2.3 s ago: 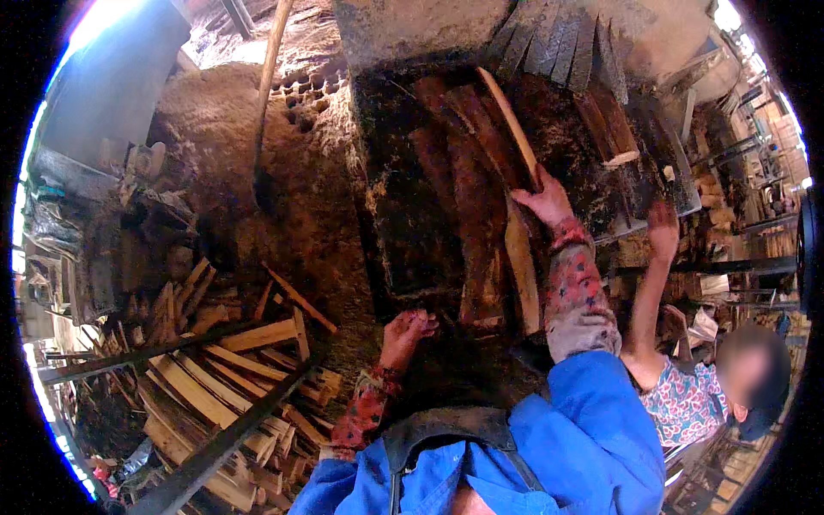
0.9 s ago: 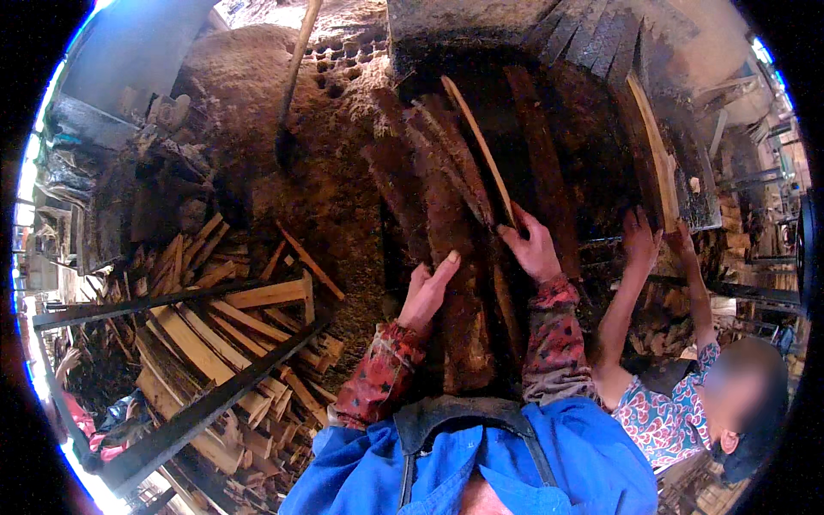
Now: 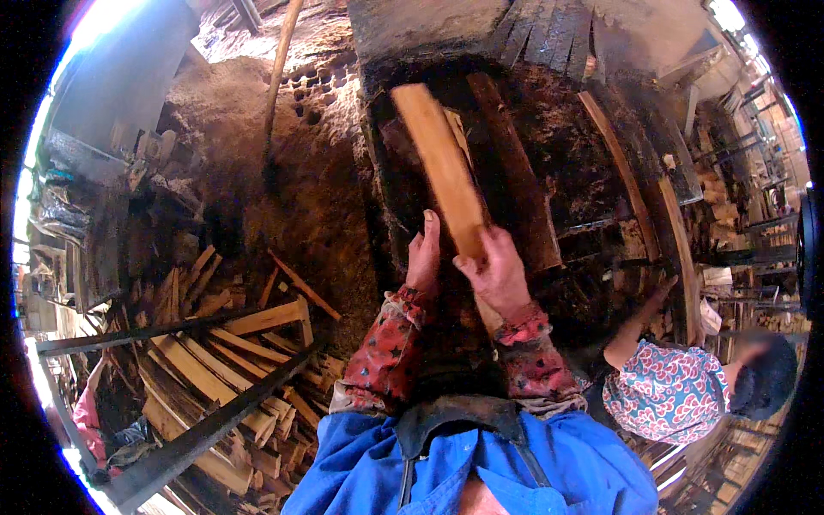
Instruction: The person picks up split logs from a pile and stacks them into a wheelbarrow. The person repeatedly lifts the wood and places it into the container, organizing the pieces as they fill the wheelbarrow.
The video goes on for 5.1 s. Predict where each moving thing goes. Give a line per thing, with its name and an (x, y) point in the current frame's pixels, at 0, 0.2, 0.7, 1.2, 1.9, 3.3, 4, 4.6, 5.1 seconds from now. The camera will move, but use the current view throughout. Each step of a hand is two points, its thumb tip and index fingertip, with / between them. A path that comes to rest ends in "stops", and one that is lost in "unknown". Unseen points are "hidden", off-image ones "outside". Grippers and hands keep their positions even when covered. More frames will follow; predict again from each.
bundle of bark-covered wood slabs: (451, 225) (451, 215) (457, 222) (456, 221) (456, 218) (457, 203) stops
wide pale wood plank: (447, 180) (433, 193) (447, 228) (441, 228) (447, 224) (450, 210) (437, 212) stops
bark-backed wood slab: (623, 170) (623, 170) (623, 170) (605, 169) (579, 146) (514, 120) (520, 171) (520, 166) (504, 166)
narrow bark-edged wood slat: hidden hidden hidden hidden hidden (605, 132) (605, 132) (605, 173) (568, 169)
left hand: (431, 212)/(447, 226) (452, 228)/(449, 232) (457, 236)/(449, 233) (448, 234)/(443, 233) (455, 231)/(448, 232) (462, 216)/(454, 219) (450, 221)/(445, 221) stops
right hand: (457, 260)/(480, 226) (450, 273)/(469, 242) (527, 237)/(548, 215) (609, 235)/(626, 216) (551, 217)/(579, 202) (515, 257)/(527, 222) (580, 205)/(592, 196) (589, 225)/(593, 219) (551, 268)/(557, 270)

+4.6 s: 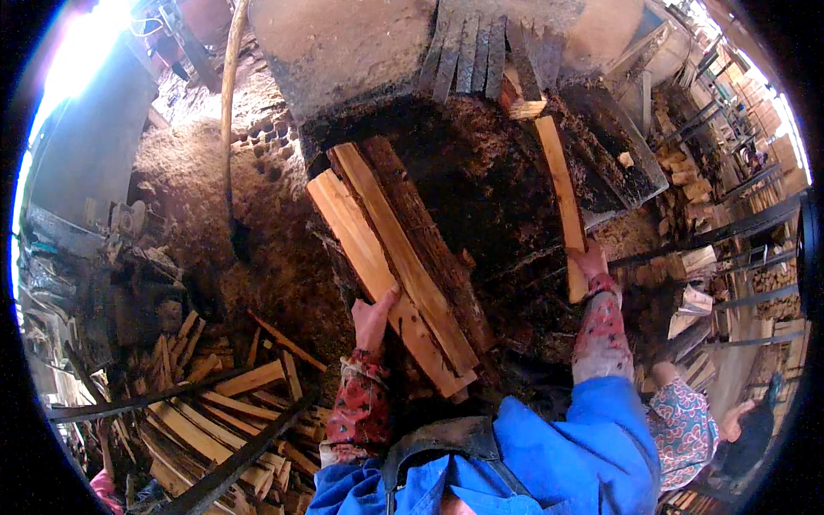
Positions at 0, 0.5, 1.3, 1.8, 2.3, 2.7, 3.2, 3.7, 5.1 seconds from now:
bundle of bark-covered wood slabs: (404, 261) (400, 269) (389, 277) (395, 260) (398, 262) stops
narrow bark-edged wood slat: (568, 206) (424, 295) (280, 345) (336, 272) (384, 276) (400, 267) (405, 262) (397, 269) hidden
narrow bark-edged wood slat: hidden hidden hidden hidden (550, 166) (550, 166) (551, 178) (542, 233) (404, 272)
right hand: (570, 250)/(574, 241) (522, 323)/(531, 323) (434, 339)/(439, 303) (436, 324)/(443, 287) (435, 328)/(444, 292) (505, 266)/(516, 245) (563, 230)/(573, 211) (547, 288)/(555, 285) (447, 327)/(460, 295)

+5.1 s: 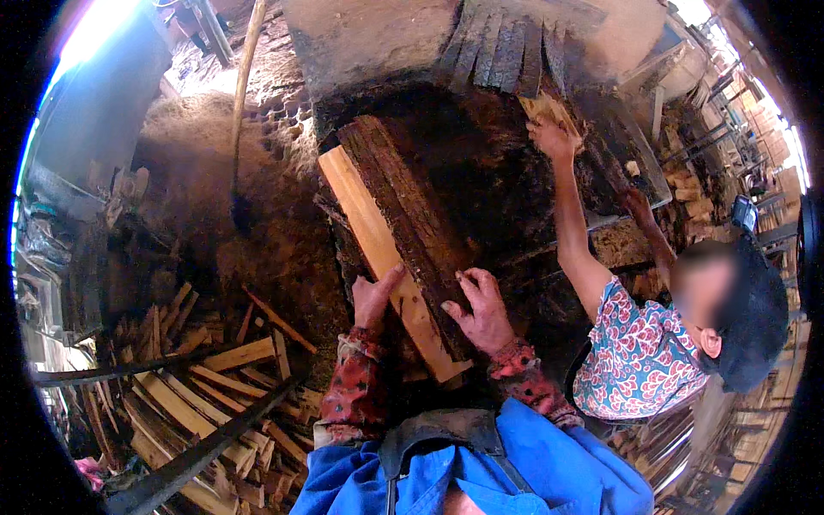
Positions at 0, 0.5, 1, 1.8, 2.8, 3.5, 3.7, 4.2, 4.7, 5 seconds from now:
bundle of bark-covered wood slabs: (407, 242) (411, 237) (409, 230) (403, 215) (404, 228) stops
wide pale wood plank: (384, 260) (387, 254) (387, 247) (386, 228) (379, 239) stops
narrow bark-edged wood slat: (417, 234) (427, 224) (423, 207) (410, 183) (403, 199) (417, 206) (416, 206) (415, 202) (407, 196) (405, 212)
pointed reddish wood strip: hidden hidden hidden (456, 184) (422, 175) (435, 199) (432, 201) (429, 196) (428, 192) (435, 197)
thin pale wood strip: hidden hidden hidden hidden (541, 147) (542, 148) (537, 147) (511, 141) (496, 164) (495, 178)
left hand: (398, 267)/(397, 269) (402, 261)/(399, 263) (401, 254)/(398, 257) (394, 231)/(391, 236) (393, 245)/(390, 245) (390, 246)/(386, 249) stops
right hand: (447, 306)/(461, 275) (450, 299)/(465, 269) (448, 291)/(463, 259) (462, 230)/(471, 209) (431, 208)/(445, 196) (554, 198)/(569, 182) (552, 196)/(566, 183) (518, 177)/(527, 178) (504, 229)/(516, 228) (502, 277)/(522, 271)

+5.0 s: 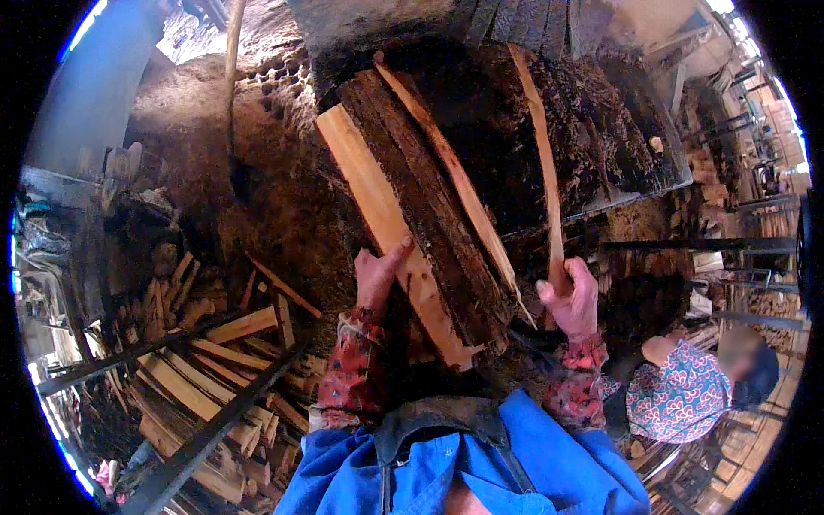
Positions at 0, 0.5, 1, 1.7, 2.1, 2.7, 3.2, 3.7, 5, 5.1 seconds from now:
bundle of bark-covered wood slabs: (420, 221) (421, 226) (427, 220) (425, 216) (426, 249) (414, 271) (378, 308) (347, 340) outside outside
wide pale wood plank: (393, 234) (396, 236) (400, 231) (397, 230) (396, 268) (387, 296) (356, 331) (327, 364) outside outside
narrow bark-edged wood slat: (430, 210) (432, 212) (435, 207) (434, 208) (433, 239) (421, 259) (381, 298) (345, 327) outside hidden
pointed reddish wood strip: (461, 180) (458, 184) (455, 178) (442, 152) (436, 179) (412, 202) (359, 244) (294, 279) hidden hidden
thin pale wood strip: (547, 167) (468, 229) (465, 192) (469, 181) (469, 222) (450, 255) (397, 307) (352, 336) outside hidden
left hand: (406, 241)/(398, 240) (407, 240)/(401, 241) (410, 235)/(407, 236) (411, 234)/(405, 240) (414, 282)/(408, 277) (399, 304)/(403, 296) (364, 340)/(378, 326) (334, 378)/(343, 354) outside outside
right hand: (540, 286)/(563, 278) (495, 373)/(515, 345) (499, 321)/(515, 286) (475, 232)/(485, 208) (490, 266)/(495, 249) (471, 301)/(472, 274) (432, 334)/(435, 304) (406, 353)/(404, 319) outside/(268, 468) outside/(255, 469)

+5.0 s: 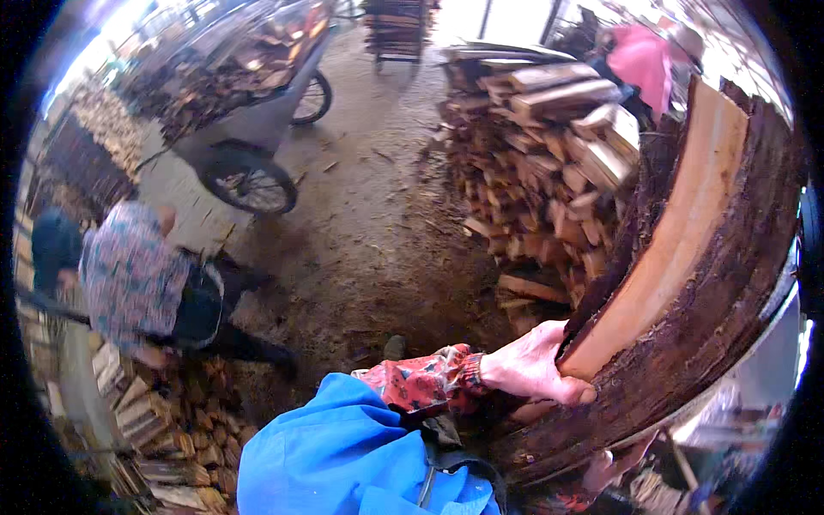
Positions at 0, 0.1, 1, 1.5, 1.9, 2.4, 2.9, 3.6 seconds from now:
bundle of bark-covered wood slabs: (682, 283) (697, 278) (580, 191) (564, 189) (530, 201) (399, 286) (262, 139) outside
wide pale wood plank: (669, 251) (685, 244) (547, 208) (512, 209) (446, 237) (251, 381) (132, 235) outside
narrow bark-edged wood slat: (715, 290) (732, 285) (619, 171) (612, 174) (556, 186) (380, 283) (245, 133) outside
pointed reddish wood strip: hidden hidden (643, 111) (636, 118) (582, 101) (333, 96) outside hidden
thin pale wood strip: (734, 354) (750, 352) (652, 146) (641, 164) (610, 162) (490, 164) (373, 45) outside
left hand: (587, 401)/(606, 357) (596, 405)/(611, 361) (592, 349)/(577, 321) (577, 355)/(556, 324) (553, 358)/(533, 344) (466, 398)/(441, 399) (344, 321)/(311, 318) outside
right hand: (608, 454)/(662, 413) (616, 453)/(668, 406) (639, 334)/(638, 263) (621, 341)/(628, 251) (610, 346)/(619, 249) (591, 362)/(563, 244) (515, 283)/(467, 138) outside

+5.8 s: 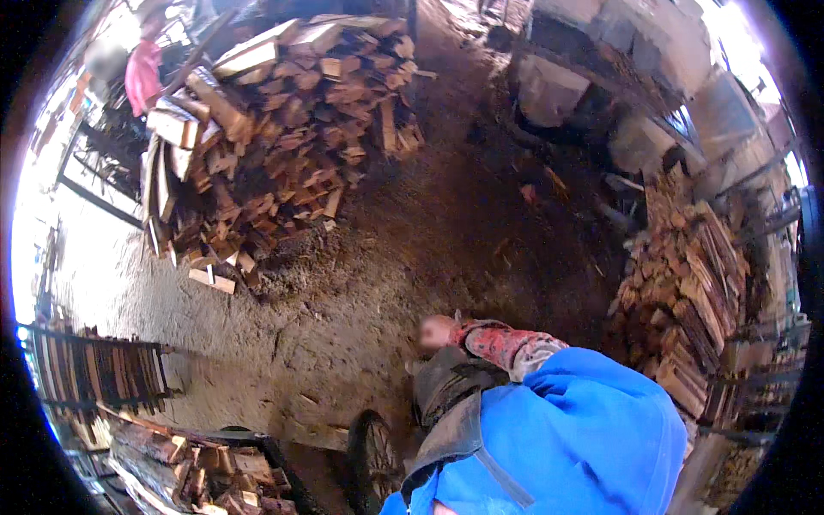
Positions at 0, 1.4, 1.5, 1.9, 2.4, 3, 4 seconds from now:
left hand: outside (423, 273)/(416, 275) (426, 269)/(419, 271) (433, 273)/(424, 274) (519, 245)/(507, 247) (537, 228)/(526, 229) (594, 185)/(584, 188)
right hand: (421, 342)/(428, 338) (514, 300)/(520, 308) (515, 302)/(520, 310) (534, 298)/(533, 304) (579, 293)/(576, 299) (598, 288)/(595, 296) (637, 230)/(633, 237)

